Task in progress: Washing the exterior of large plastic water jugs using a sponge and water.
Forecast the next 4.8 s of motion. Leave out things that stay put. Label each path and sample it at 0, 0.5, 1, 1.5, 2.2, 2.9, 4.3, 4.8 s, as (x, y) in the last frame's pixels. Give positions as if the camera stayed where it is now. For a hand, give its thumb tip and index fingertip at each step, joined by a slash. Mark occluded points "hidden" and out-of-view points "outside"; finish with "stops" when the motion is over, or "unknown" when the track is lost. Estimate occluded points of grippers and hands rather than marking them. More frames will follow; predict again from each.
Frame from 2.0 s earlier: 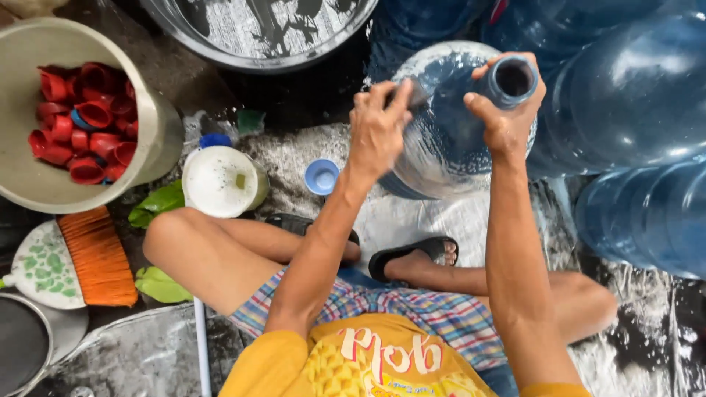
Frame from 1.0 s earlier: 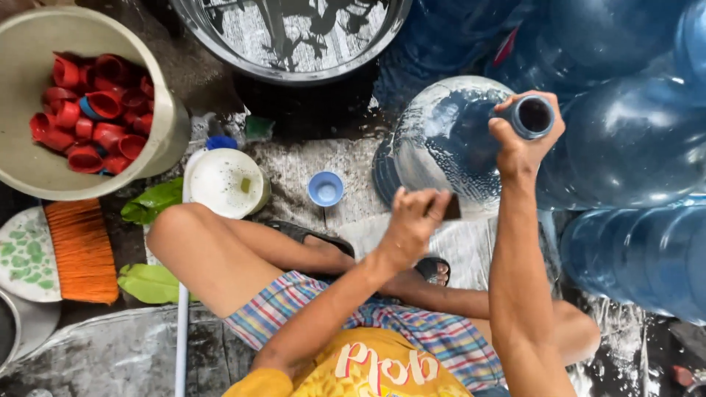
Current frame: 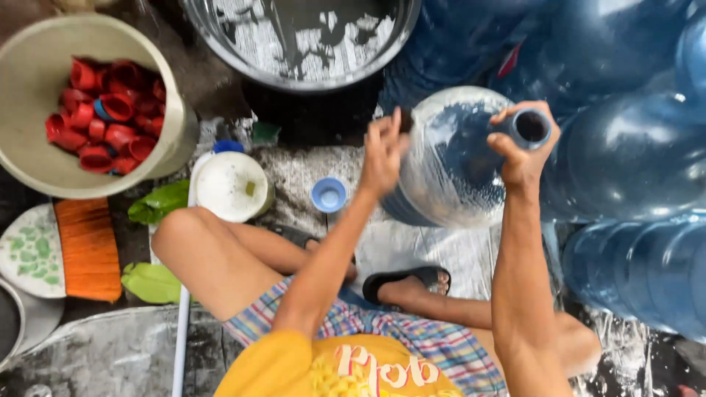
soapy blue water jug: (459, 156) (460, 158) (470, 155) (473, 162) (469, 164) (473, 161) (468, 162) (466, 154)
small dark scrub brush: (403, 121) (391, 133) (391, 129) (395, 161) (412, 218) (399, 137) (433, 224) (433, 211)
left hand: (405, 150)/(403, 125) (395, 143)/(378, 125) (389, 137)/(378, 118) (401, 168)/(386, 148) (408, 205)/(392, 184) (406, 152)/(397, 128) (440, 222)/(415, 196) (450, 222)/(433, 193)
right hand: (482, 141)/(505, 126) (482, 135)/(505, 118) (487, 130)/(509, 113) (490, 132)/(511, 115) (497, 134)/(517, 119) (495, 129)/(516, 111) (500, 135)/(518, 120) (496, 130)/(516, 112)

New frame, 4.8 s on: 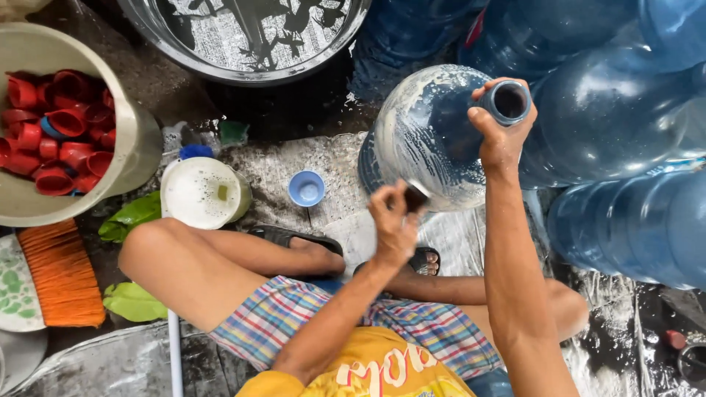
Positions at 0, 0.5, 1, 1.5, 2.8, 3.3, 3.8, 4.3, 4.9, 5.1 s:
soapy blue water jug: (440, 137) (448, 140) (452, 142) (458, 142) (435, 148) (435, 140) (432, 136) (431, 135) (442, 130) (433, 143)
small dark scrub brush: (414, 197) (375, 164) (385, 114) (431, 167) (431, 197) (389, 150) (362, 141) (381, 190) (376, 162) (402, 194)
left hand: (432, 207)/(411, 179) (400, 178)/(369, 153) (399, 141)/(391, 116) (418, 163)/(433, 145) (421, 201)/(435, 184) (396, 172)/(393, 148) (379, 160)/(358, 131) (404, 200)/(370, 183) (391, 180)/(365, 162) (421, 200)/(395, 172)
right hand: (467, 109)/(486, 89) (466, 101)/(525, 79) (464, 120)/(488, 98) (466, 117)/(491, 97) (446, 111)/(489, 93) (459, 112)/(483, 95) (457, 110)/(483, 92) (462, 105)/(491, 88) (467, 107)/(490, 89) (455, 123)/(480, 98)

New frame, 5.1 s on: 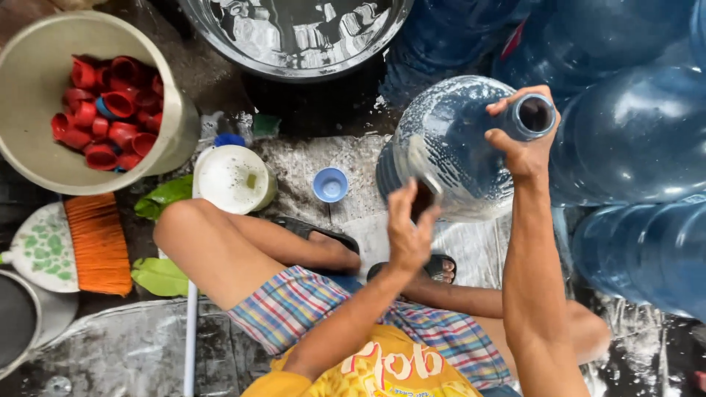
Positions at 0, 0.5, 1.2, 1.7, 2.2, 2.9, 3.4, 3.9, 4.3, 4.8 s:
soapy blue water jug: (459, 147) (460, 144) (458, 149) (461, 146) (463, 152) (471, 148) (473, 150) (470, 145) (472, 151) (467, 146)
small dark scrub brush: (425, 196) (410, 175) (386, 158) (401, 173) (394, 186) (395, 131) (418, 121) (430, 171) (395, 158) (390, 164)
left hand: (443, 203)/(419, 174) (423, 182)/(408, 155) (399, 177)/(378, 154) (411, 189)/(396, 163) (400, 191)/(384, 165) (407, 150)/(394, 136) (415, 140)/(428, 109) (428, 180)/(437, 157) (403, 175)/(386, 149) (399, 179)/(383, 153)
right hand: (483, 127)/(511, 103) (483, 125)/(504, 96) (477, 136)/(498, 110) (492, 112)/(519, 99) (485, 132)/(509, 109) (490, 140)/(509, 108) (491, 138)/(512, 105) (487, 133)/(510, 102) (486, 133)/(511, 102) (489, 115)/(518, 96)

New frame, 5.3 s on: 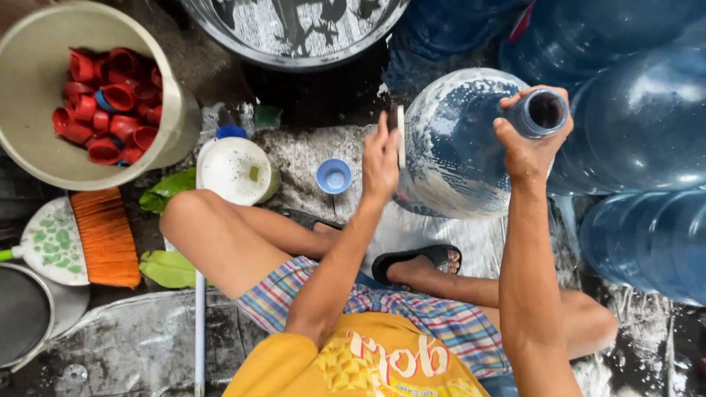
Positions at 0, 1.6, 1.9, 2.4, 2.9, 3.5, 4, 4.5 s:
soapy blue water jug: (470, 142) (472, 147) (472, 151) (484, 157) (484, 157) (481, 162) (485, 149) (481, 148)
small dark scrub brush: (397, 136) (441, 157) (462, 209) (459, 190) (451, 153) (435, 140) (445, 91) (409, 104)
left hand: (402, 140)/(389, 119) (441, 177)/(463, 156) (444, 221)/(471, 194) (456, 203)/(473, 187) (443, 164)/(451, 136) (434, 160)/(454, 143) (442, 120)/(450, 92) (413, 126)/(406, 100)
right hand: (493, 120)/(519, 98) (481, 128)/(517, 102) (484, 139)/(521, 113) unknown

